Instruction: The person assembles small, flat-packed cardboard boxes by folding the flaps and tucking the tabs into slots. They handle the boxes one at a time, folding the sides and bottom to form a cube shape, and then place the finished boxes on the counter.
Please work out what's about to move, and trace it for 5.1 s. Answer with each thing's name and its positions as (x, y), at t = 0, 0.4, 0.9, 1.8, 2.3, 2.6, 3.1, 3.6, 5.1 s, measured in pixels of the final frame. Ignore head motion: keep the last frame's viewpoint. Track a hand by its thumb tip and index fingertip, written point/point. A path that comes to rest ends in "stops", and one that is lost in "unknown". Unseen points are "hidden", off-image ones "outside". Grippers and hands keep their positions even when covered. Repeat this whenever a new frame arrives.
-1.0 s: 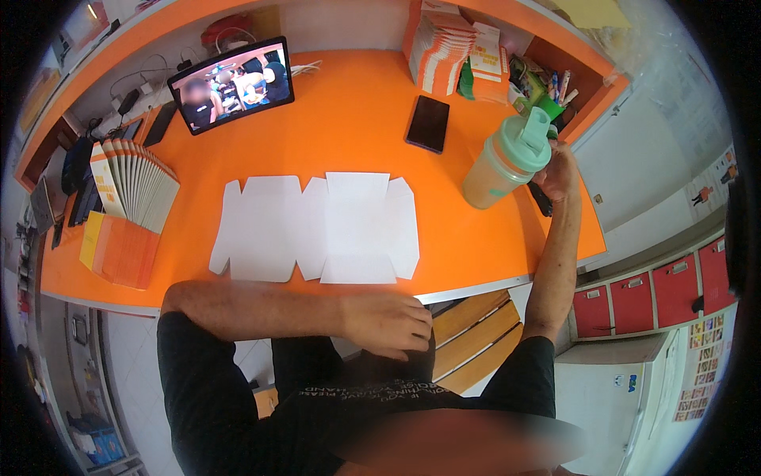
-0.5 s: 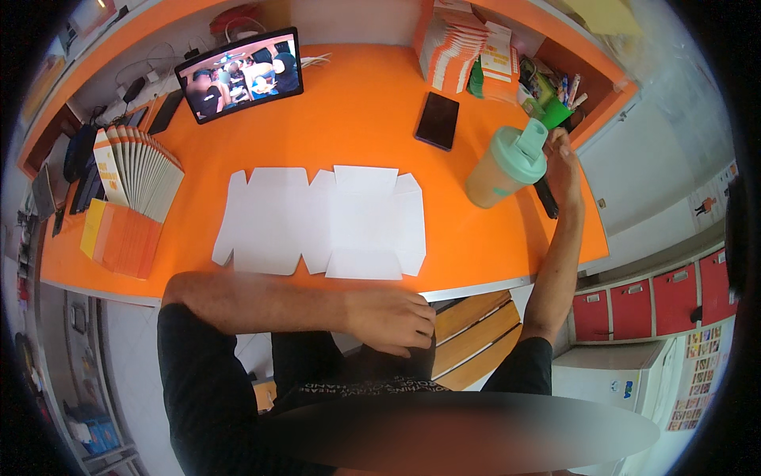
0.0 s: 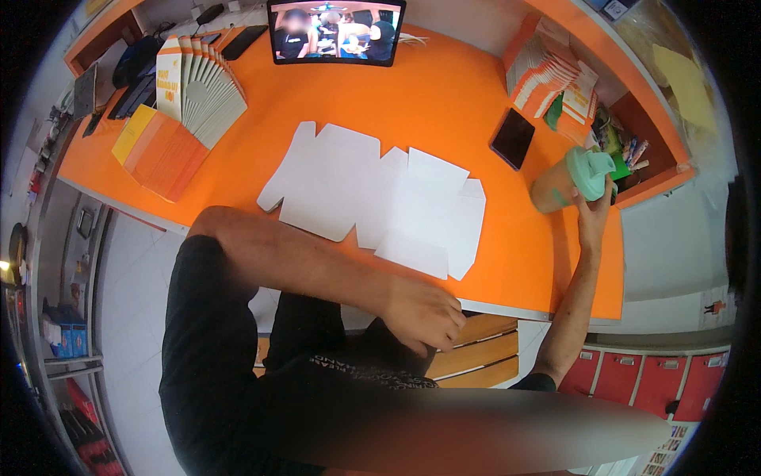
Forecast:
shaker bottle with mint green lid: (568, 182) (571, 177) (576, 176) (575, 174) (576, 171) (582, 158) stops
black smartphone: (512, 138) (512, 138) (512, 138) (512, 138) (512, 138) (512, 138) (512, 138) (512, 138) (588, 236)
left hand: (420, 354)/(437, 344) (420, 353)/(438, 345) (422, 354)/(438, 344) (422, 353)/(440, 344) (422, 354)/(436, 344) (423, 391)/(440, 382) outside outside outside
right hand: (573, 187)/(599, 166) (572, 174)/(604, 166) (578, 173)/(606, 170) (578, 171)/(607, 173) (581, 166)/(603, 167) (576, 170)/(584, 169) (541, 168)/(547, 154) (541, 172)/(545, 161) (593, 255)/(579, 223)

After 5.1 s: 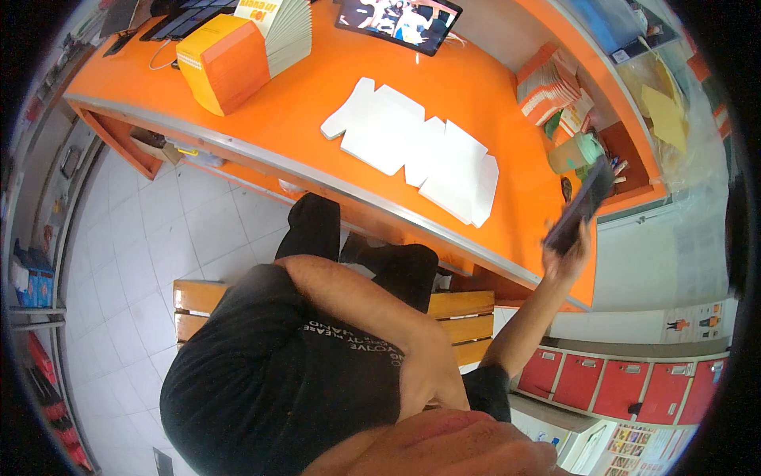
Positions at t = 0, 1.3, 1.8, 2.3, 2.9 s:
left hand: (381, 450)/(440, 475) (215, 414)/(345, 426) (248, 436)/(392, 442) (348, 454)/(419, 454) (414, 446)/(424, 439)
right hand: (581, 225)/(571, 202) (313, 316)/(298, 306) (374, 332)/(362, 329) (343, 320)/(326, 309) unknown

